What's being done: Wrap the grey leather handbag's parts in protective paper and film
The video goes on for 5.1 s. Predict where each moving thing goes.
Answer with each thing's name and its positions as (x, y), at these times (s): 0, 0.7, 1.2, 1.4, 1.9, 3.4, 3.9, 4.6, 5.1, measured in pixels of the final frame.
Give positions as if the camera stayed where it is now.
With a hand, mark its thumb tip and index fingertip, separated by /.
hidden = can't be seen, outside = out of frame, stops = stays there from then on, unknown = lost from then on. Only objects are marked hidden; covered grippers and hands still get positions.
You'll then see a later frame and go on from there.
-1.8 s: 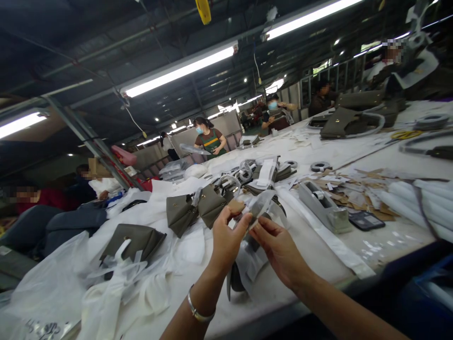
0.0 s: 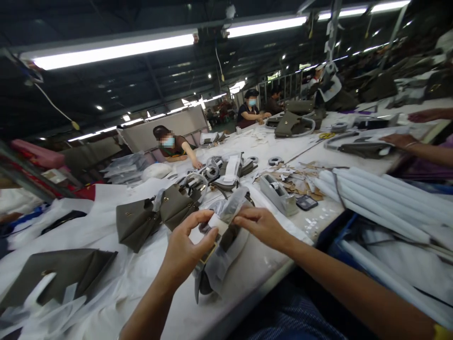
grey handbag with wrapped strap: (223, 244) (222, 234) (223, 237) (219, 237) (211, 251) (228, 249) (224, 227) (219, 229) (213, 231)
small white paper strip: (218, 224) (209, 219) (208, 218) (213, 216) (216, 218) (221, 229) (203, 222) (209, 218) (213, 215)
brown hang tag with string: hidden hidden hidden hidden hidden hidden hidden (306, 181) (288, 178)
left hand: (214, 227)/(210, 215) (210, 219)/(201, 212) (207, 218)/(200, 211) (210, 219)/(205, 212) (215, 226)/(211, 220) (223, 230)/(215, 225) (200, 221)/(198, 215) unknown
right hand: (238, 214)/(234, 214) (285, 188)/(286, 189) (289, 207)/(290, 210) (266, 213)/(264, 216) (220, 224)/(225, 232) (224, 234)/(225, 244) (287, 181)/(285, 184) (302, 168)/(301, 169) (286, 163)/(282, 165)

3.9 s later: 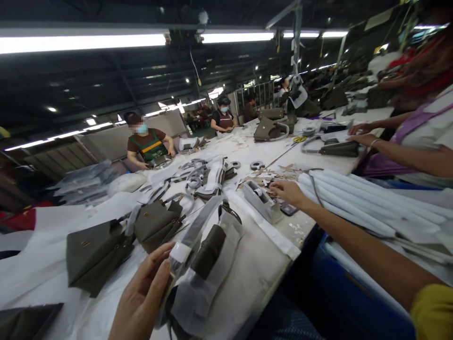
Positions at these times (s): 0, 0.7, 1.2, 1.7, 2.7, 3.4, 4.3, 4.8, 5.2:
grey handbag with wrapped strap: (204, 264) (195, 274) (185, 285) (185, 285) (185, 285) (177, 297) (182, 288) (170, 305) (170, 305)
small white paper strip: (180, 252) (185, 248) (190, 244) (190, 244) (190, 244) (195, 247) (189, 247) (179, 260) (179, 260)
brown hang tag with string: hidden (288, 186) (273, 189) (291, 228) (273, 324) (214, 317) (219, 319) outside (153, 328)
right hand: (271, 189)/(270, 191) (284, 174)/(283, 175) (270, 173)/(266, 175) (278, 214)/(273, 208) (245, 277)/(242, 281) (175, 298)/(175, 298) (188, 299)/(185, 279) (188, 328)/(178, 305) (170, 315)/(162, 315)

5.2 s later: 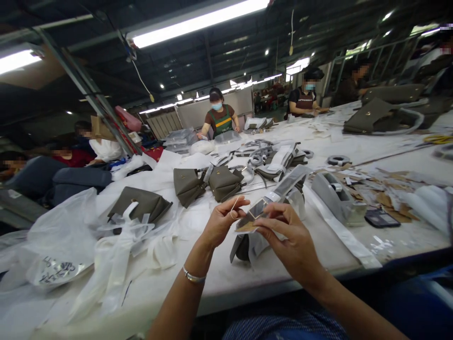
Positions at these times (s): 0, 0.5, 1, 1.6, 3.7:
grey handbag with wrapped strap: (265, 219) (265, 219) (264, 218) (262, 218) (247, 148)
brown hang tag with string: (247, 227) (245, 216) (236, 222) hidden hidden
grey handbag with gold clasp: (224, 182) (224, 182) (224, 182) (224, 182) (239, 173)
left hand: (239, 212)/(243, 199) (247, 222)/(248, 207) (234, 218)/(228, 203) (225, 263)/(223, 254) (242, 148)/(235, 148)
right hand: (260, 225)/(255, 222) (257, 216)/(251, 215) (260, 208)/(246, 199) (249, 204)/(247, 194) (287, 228)/(279, 218)

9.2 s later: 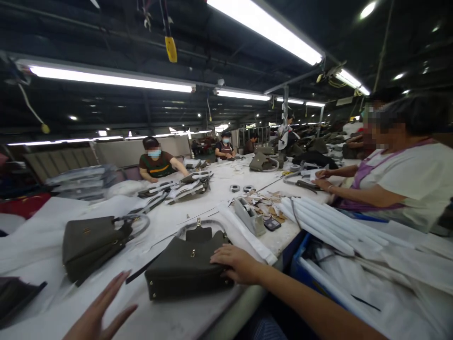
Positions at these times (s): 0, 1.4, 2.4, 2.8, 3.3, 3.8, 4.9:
grey handbag with gold clasp: (190, 264) (199, 267) (200, 274) (197, 275) (203, 289) (195, 268) (195, 268)
white protective paper sheet: hidden (76, 316) (76, 316) (58, 333) (189, 241) (198, 266) (187, 266)
left hand: (143, 299)/(143, 266) (191, 299)/(198, 268) (206, 317)/(205, 284) (203, 317)/(203, 284) (206, 319)/(205, 285) (204, 331)/(202, 304) (196, 286)/(198, 262)
right hand: (222, 277)/(210, 263) (216, 280)/(200, 262) (158, 289)/(144, 288) (110, 300)/(86, 310) (209, 252)/(188, 252) (202, 281)/(198, 279) (199, 288)/(189, 276)

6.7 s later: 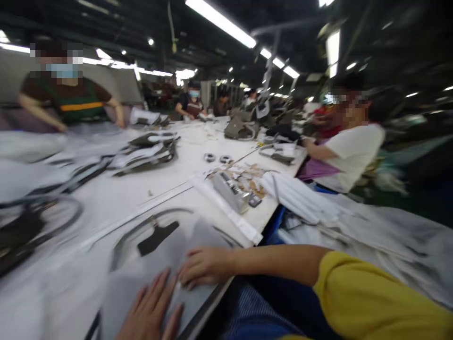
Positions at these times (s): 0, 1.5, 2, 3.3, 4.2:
grey handbag with gold clasp: (166, 279) (166, 279) (166, 279) (174, 269) (184, 271)
white protective paper sheet: (166, 279) (177, 271) (168, 264) (172, 272) (186, 271)
left hand: (182, 303)/(184, 273) (170, 323)/(170, 281) (156, 272)/(151, 258) (157, 266)/(154, 261) (179, 310)/(176, 276)
right hand: (190, 295)/(185, 291) (192, 289)/(178, 271) (186, 256)/(178, 240) (178, 248)/(188, 246) (153, 231)/(148, 215)

